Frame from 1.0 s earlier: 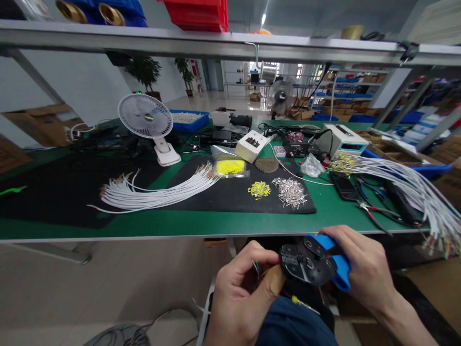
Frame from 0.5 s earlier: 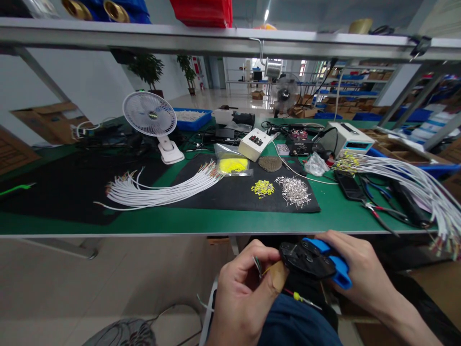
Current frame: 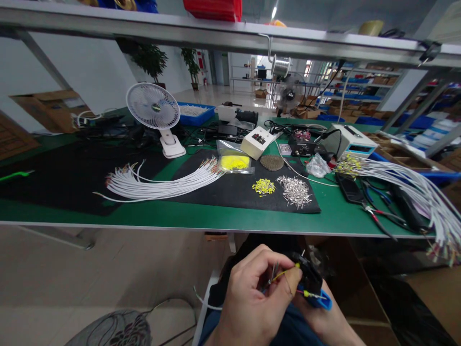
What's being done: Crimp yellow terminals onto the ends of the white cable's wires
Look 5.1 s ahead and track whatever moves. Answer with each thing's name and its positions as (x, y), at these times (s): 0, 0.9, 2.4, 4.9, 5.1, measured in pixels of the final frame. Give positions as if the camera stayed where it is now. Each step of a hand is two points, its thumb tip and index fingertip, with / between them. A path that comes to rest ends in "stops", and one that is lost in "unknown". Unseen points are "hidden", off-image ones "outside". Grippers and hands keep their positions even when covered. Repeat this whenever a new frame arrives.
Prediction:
blue-handled crimping tool: (311, 282) (304, 285) (303, 285) (379, 271) (372, 270)
white multi-wire cable: (212, 307) (211, 304) (220, 303) (243, 199) (243, 199)
yellow terminal: (297, 265) (288, 255) (285, 258) hidden hidden
left hand: (295, 270)/(295, 275) (287, 264)/(285, 274) (280, 265)/(285, 276) (269, 195)/(268, 192) (269, 198)/(267, 195)
right hand: (286, 289)/(287, 296) (292, 301)/(286, 291) (298, 301)/(295, 266) (363, 293)/(352, 264) (357, 286)/(347, 258)

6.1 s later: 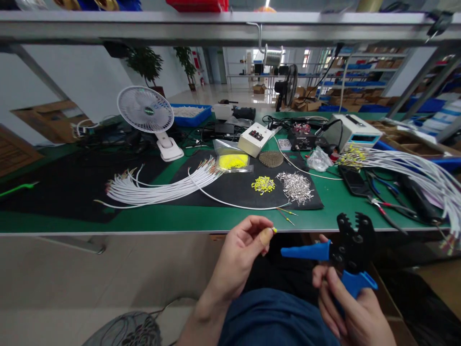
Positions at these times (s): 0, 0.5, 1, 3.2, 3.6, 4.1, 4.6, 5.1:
blue-handled crimping tool: (347, 258) (345, 254) (346, 256) hidden hidden (312, 289) (316, 278) (339, 261)
yellow terminal: (274, 231) (303, 271) (303, 276) (302, 260) (298, 258) (295, 256) (294, 245) (328, 224)
left hand: (273, 229)/(273, 227) (297, 278)/(302, 275) (289, 277)/(299, 280) (296, 260)/(298, 256) (281, 259)/(294, 258) (309, 325)/(306, 264) (308, 262)/(301, 249) (276, 210)/(277, 213)
right hand: (326, 268)/(316, 263) (306, 269)/(321, 234) (304, 272)/(317, 237) unknown

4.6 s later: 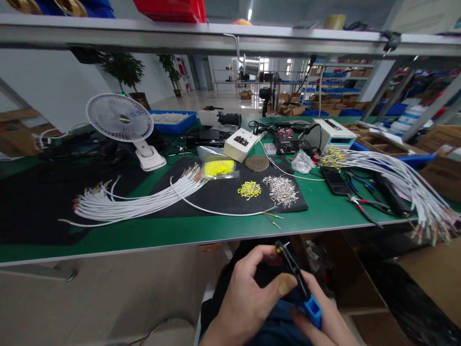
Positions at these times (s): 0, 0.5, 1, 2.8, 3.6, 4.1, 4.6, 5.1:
blue-handled crimping tool: (300, 283) (321, 262) (336, 259) hidden hidden (291, 290) (291, 294) (291, 296)
white multi-wire cable: (220, 213) (217, 215) (216, 276) (199, 327) (199, 325) (189, 329) (192, 329) (191, 335)
yellow terminal: (279, 250) (310, 226) (325, 219) hidden (278, 252) hidden hidden hidden
left hand: (289, 268)/(283, 254) (261, 216)/(262, 219) (292, 285)/(295, 286) (269, 261)/(275, 253) (268, 263)/(271, 257) (262, 268)/(266, 266) (265, 275)/(268, 275) (265, 276)/(271, 272)
right hand: (295, 308)/(288, 274) (318, 280)/(304, 281) (309, 281)/(304, 274) unknown

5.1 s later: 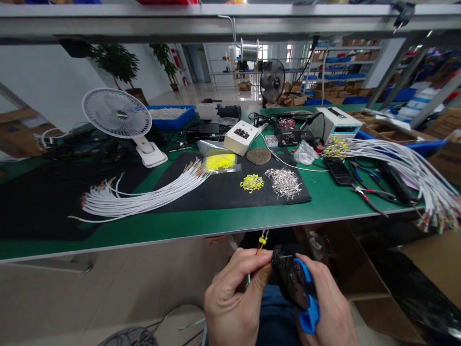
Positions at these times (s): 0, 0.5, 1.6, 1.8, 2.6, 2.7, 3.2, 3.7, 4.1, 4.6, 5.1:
blue-handled crimping tool: (295, 284) (297, 288) (299, 293) (297, 294) (297, 289) (299, 285) (313, 278) (325, 275) (327, 272) (326, 268) (324, 267)
white multi-wire cable: (199, 322) (198, 334) (197, 322) (194, 325) (179, 344) outside (193, 298) (209, 197) stops
left hand: (269, 266)/(275, 261) (266, 271)/(274, 267) (273, 287)/(292, 277) (270, 282)/(287, 273) (257, 272)/(264, 263) (256, 272)/(263, 262) (192, 182)/(194, 173) (279, 195)/(284, 195) (261, 195)/(261, 190) (252, 196)/(250, 190) (257, 193)/(254, 189)
right hand: (306, 303)/(298, 259) (301, 297)/(296, 265) (270, 302)/(272, 306) (267, 301)/(267, 307) (280, 307)/(271, 286) (284, 305)/(274, 284) (298, 290)/(288, 269) (308, 287)/(298, 262) (313, 281)/(303, 252) (318, 269)/(294, 240) (312, 272)/(302, 246)

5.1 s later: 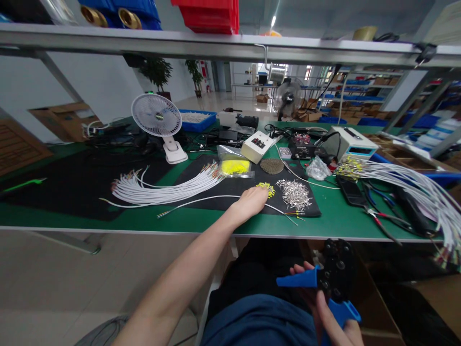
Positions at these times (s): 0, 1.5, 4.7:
blue-handled crimping tool: (331, 281) (358, 290) (307, 306)
yellow terminal: hidden (315, 300) (286, 278)
left hand: (269, 200)/(266, 196) (312, 308)/(315, 304) (276, 265)/(286, 266)
right hand: (320, 283)/(309, 258) (317, 297)/(334, 267) (309, 340)/(301, 288)

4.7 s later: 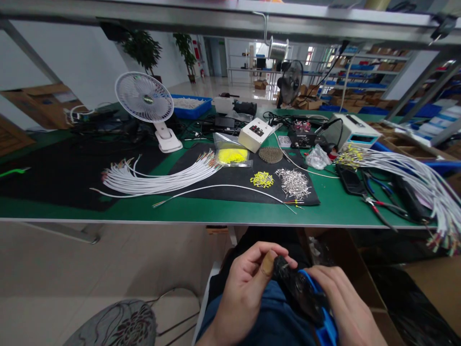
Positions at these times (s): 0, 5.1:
white multi-wire cable: (225, 185) (229, 297)
left hand: (276, 254)/(287, 255) (307, 247)/(309, 256)

